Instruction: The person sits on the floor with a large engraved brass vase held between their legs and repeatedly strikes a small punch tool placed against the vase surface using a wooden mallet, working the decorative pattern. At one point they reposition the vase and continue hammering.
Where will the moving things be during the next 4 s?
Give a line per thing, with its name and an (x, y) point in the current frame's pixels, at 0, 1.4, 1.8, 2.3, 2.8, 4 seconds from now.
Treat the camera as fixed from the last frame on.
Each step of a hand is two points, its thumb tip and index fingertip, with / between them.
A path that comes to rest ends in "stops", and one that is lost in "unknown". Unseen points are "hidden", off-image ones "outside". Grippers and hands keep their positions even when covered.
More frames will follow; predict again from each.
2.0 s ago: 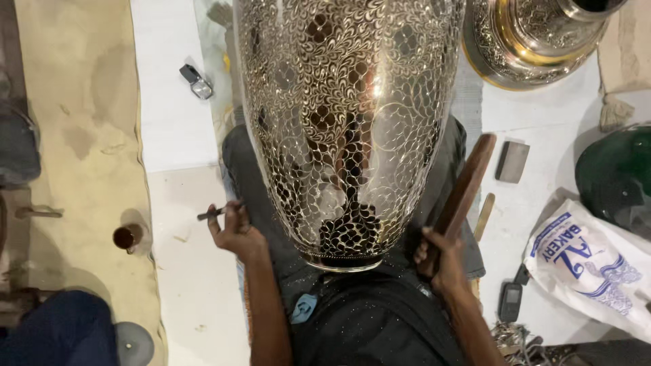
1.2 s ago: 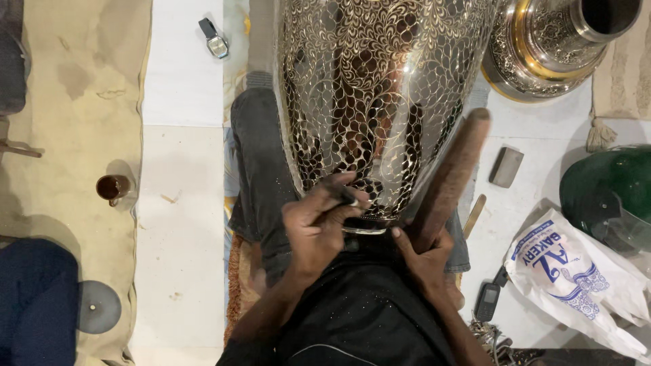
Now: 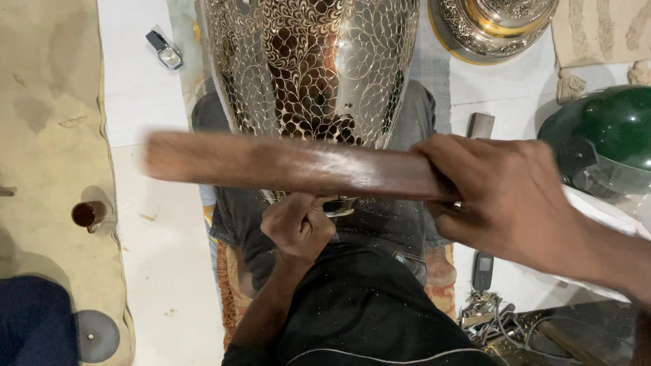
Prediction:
wooden mallet stick: (310, 169) (279, 163) (301, 165) (309, 170) (326, 177) (328, 151)
left hand: (311, 199)/(315, 195) (309, 204)/(316, 195) (315, 200)/(320, 195) (314, 201)/(317, 204) (315, 200)/(335, 183) (322, 199)/(335, 183)
right hand: (438, 188)/(434, 164) (437, 208)/(432, 182) (434, 201)/(434, 166) (437, 206)/(440, 173) (439, 209)/(441, 165) (444, 204)/(438, 169)

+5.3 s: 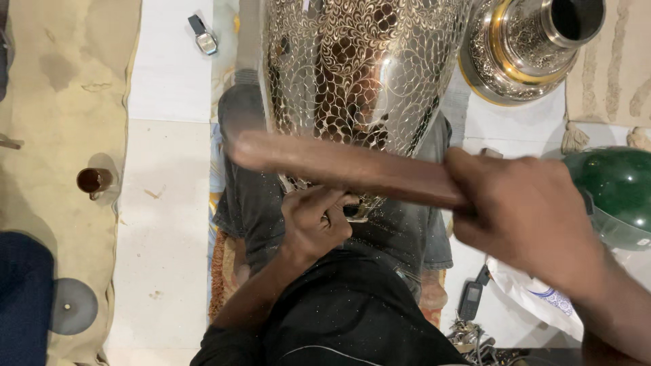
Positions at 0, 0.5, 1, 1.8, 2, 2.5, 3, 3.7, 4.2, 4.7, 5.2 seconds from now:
wooden mallet stick: (354, 171) (359, 93) (352, 128) (383, 149) (395, 149) (415, 163) (415, 173) (474, 187) (483, 188) (464, 153) (322, 168)
small metal punch: hidden (360, 182) (362, 184) (365, 187) (368, 187) (374, 188) (377, 191) (384, 193) (387, 194) (322, 185) hidden
left hand: (335, 193)/(348, 171) (330, 200)/(348, 175) (336, 201)/(355, 183) (334, 202)/(362, 173) (334, 205)/(362, 177) (342, 197)/(375, 176) (348, 202)/(384, 179) (344, 197)/(390, 183) (339, 199)/(385, 184) (326, 188)/(326, 173) (316, 203)/(329, 186)
right hand: (459, 213)/(462, 179) (443, 211)/(450, 177) (438, 206)/(453, 175) (455, 223)/(458, 191) (449, 223)/(454, 195) (459, 231)/(466, 210) (454, 238)/(460, 218) (447, 234)/(456, 222) (435, 222)/(448, 221) (405, 234)/(419, 219) (430, 233)/(421, 184)

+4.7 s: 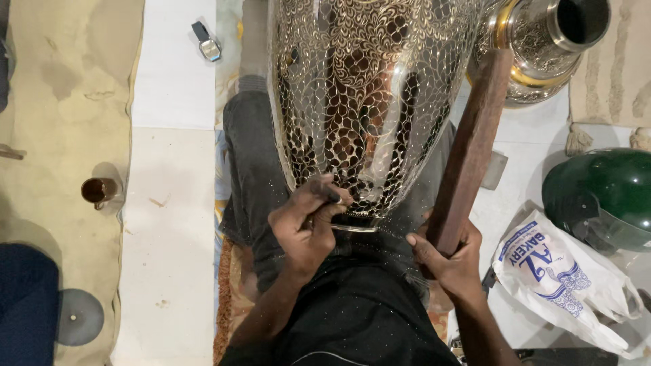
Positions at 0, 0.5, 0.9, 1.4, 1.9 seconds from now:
wooden mallet stick: (471, 158) (331, 177) (345, 195) (343, 189) (340, 198)
left hand: (334, 196)/(334, 181) (324, 211)/(337, 194) (337, 205)/(342, 196) (330, 209)/(343, 194) (329, 211)/(343, 200)
right hand: (413, 240)/(426, 224) (442, 242)/(432, 193) (465, 235)/(447, 204) (466, 231)/(446, 208) (455, 242)/(446, 204)

